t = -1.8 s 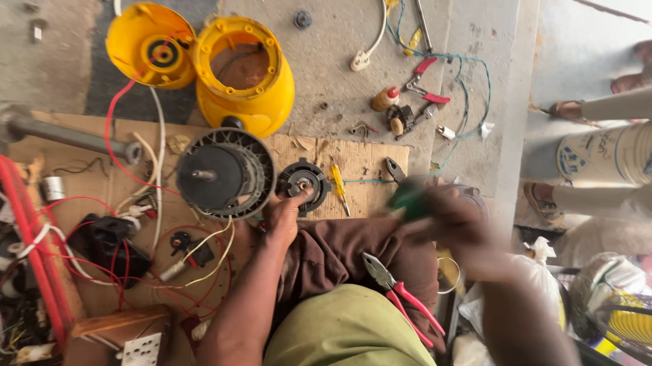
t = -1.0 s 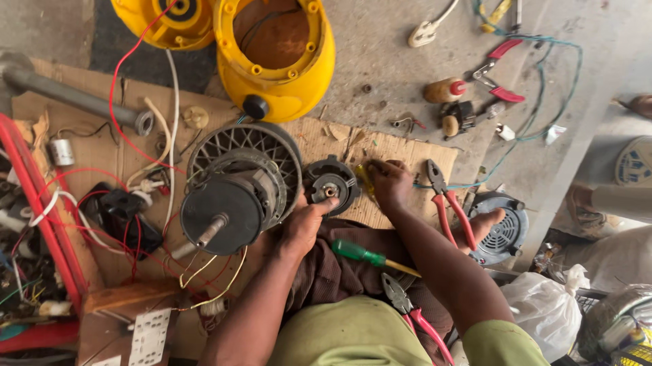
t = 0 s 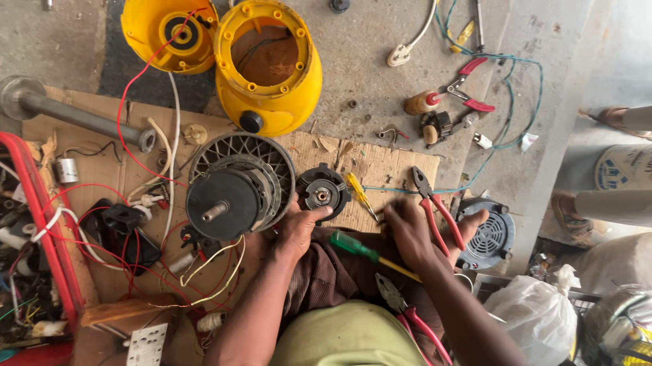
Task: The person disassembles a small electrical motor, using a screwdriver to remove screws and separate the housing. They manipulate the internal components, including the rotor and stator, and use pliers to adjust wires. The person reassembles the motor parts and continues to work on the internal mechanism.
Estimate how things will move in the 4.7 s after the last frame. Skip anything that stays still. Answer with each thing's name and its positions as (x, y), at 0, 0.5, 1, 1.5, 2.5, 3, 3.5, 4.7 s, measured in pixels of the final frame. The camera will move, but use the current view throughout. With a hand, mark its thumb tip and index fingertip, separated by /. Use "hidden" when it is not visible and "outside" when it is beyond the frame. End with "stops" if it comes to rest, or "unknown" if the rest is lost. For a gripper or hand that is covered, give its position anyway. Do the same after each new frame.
green-handled screwdriver: (379, 259) (381, 256) (405, 217) (403, 211) stops
grey metal motor housing: (322, 193) (327, 198) (327, 198) (327, 198) (325, 194) (331, 199) (323, 191) (369, 231)
left hand: (330, 210)/(311, 181) (333, 212)/(313, 185) (330, 210)/(319, 184) (332, 208)/(323, 182) (333, 209)/(325, 185) (328, 211)/(328, 190) (322, 200)/(318, 186) (319, 235)/(360, 233)
right hand: (387, 207)/(386, 207) (381, 266)/(385, 261) (402, 190)/(403, 189) (353, 199)/(348, 188) (339, 196)/(338, 195) (341, 198)/(352, 187) (400, 192)/(401, 187) (393, 200)/(392, 187)

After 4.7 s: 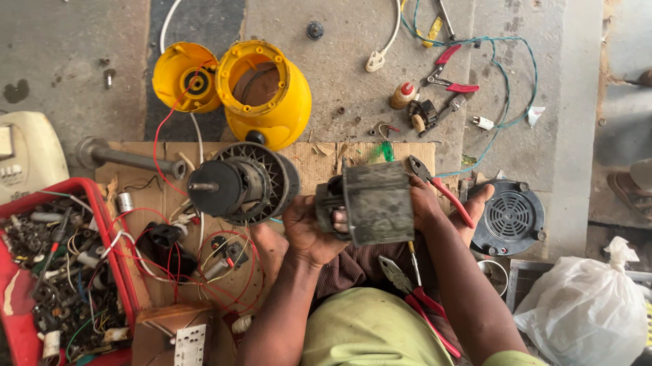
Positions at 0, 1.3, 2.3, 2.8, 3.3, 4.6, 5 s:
grey metal motor housing: (367, 204) (358, 262) (321, 179) (324, 182) (326, 185) (328, 190) (331, 192)
left hand: (304, 196)/(336, 187) (296, 222)/(373, 222) (304, 175)/(312, 171) (309, 179)/(313, 178) (320, 190)/(317, 185) (326, 199)/(324, 194) (327, 197)/(326, 199)
right hand: (396, 183)/(394, 172) (399, 179)/(398, 169) (394, 167)/(393, 168) (377, 143)/(379, 140) (348, 149)/(357, 149) (327, 198)/(339, 194) (335, 201)/(332, 197)

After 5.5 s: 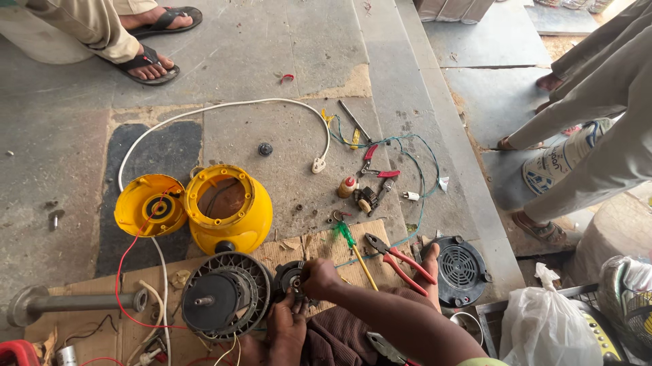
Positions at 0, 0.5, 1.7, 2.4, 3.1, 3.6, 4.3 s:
green-handled screwdriver: (358, 254) (358, 254) (370, 192) (334, 226) (302, 266) (300, 269) (298, 281)
left hand: (287, 292)/(286, 290) (288, 288)/(291, 285) (288, 277)/(290, 277) (282, 278)/(279, 276) (290, 277)/(283, 283) stops
right hand: (306, 285)/(301, 281) (302, 287)/(304, 273) (376, 188)/(375, 198) (323, 244)/(344, 198) (292, 289)/(279, 268) (280, 293)/(273, 267) (294, 307)/(279, 286)

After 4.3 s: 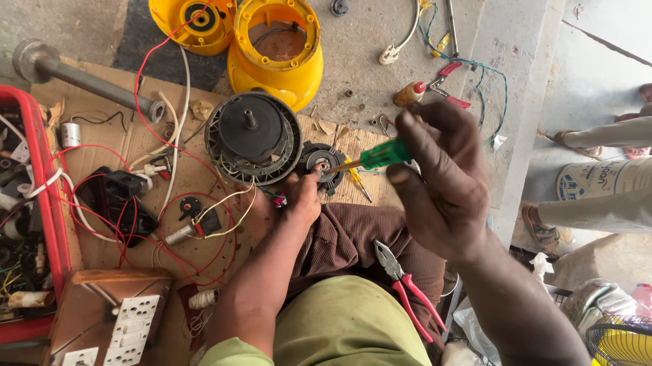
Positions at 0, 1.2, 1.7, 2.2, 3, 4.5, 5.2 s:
green-handled screwdriver: (362, 163) (366, 166) (366, 170) (383, 168) (381, 171) hidden (414, 162)
right hand: (392, 173)/(404, 136) (375, 180)/(394, 141) (375, 196)/(388, 153) (393, 187)/(411, 148) (378, 191)/(401, 152) (399, 195)/(414, 153) (390, 183)/(427, 128)

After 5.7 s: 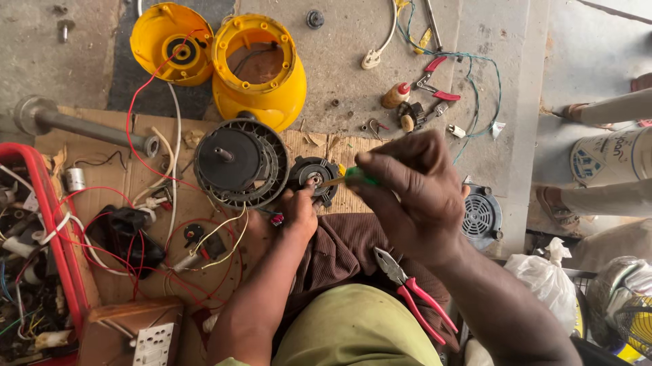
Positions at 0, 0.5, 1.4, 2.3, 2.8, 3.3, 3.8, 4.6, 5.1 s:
green-handled screwdriver: (346, 179) (343, 176) (358, 182) (352, 174) (354, 191) (359, 192) (378, 179) (373, 171) (386, 266)
right hand: (350, 187)/(359, 157) (351, 188)/(352, 155) (360, 175)/(379, 150) (362, 180)/(383, 142) (373, 208)/(371, 174) (374, 206)/(391, 174) (383, 175)/(414, 139) (391, 177)/(407, 129) (391, 290)/(369, 246)

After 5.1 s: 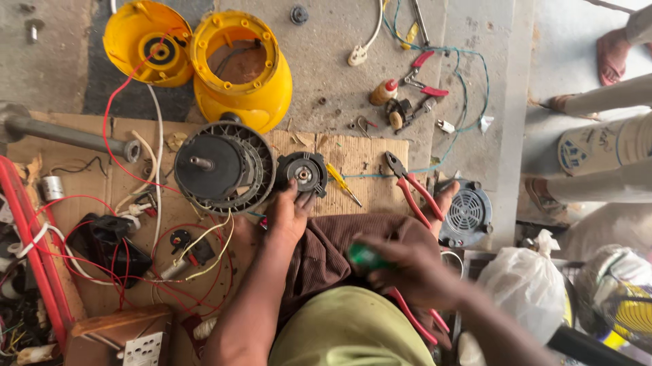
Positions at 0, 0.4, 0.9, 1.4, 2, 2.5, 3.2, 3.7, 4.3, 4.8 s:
grey metal motor housing: (302, 175) (297, 165) (299, 160) (326, 160) (401, 209) (417, 236) (417, 236) (417, 237) (415, 237) (414, 232)
left hand: (291, 181)/(295, 178) (300, 182)/(280, 173) (320, 180)/(296, 155) (338, 175)/(309, 156) (381, 248)/(360, 198) (391, 283)/(379, 224) (392, 279)/(385, 215) (392, 277)/(382, 219) (393, 278)/(385, 217) (385, 269)/(376, 209)
right hand: (379, 287)/(356, 243) (369, 160)/(369, 155) (354, 161)/(360, 164) (383, 156)/(382, 156) (432, 220)/(428, 212) (406, 210)/(383, 200) (419, 198)/(382, 198) (431, 191)/(384, 198) (452, 186)/(390, 192) (443, 203)/(401, 184)

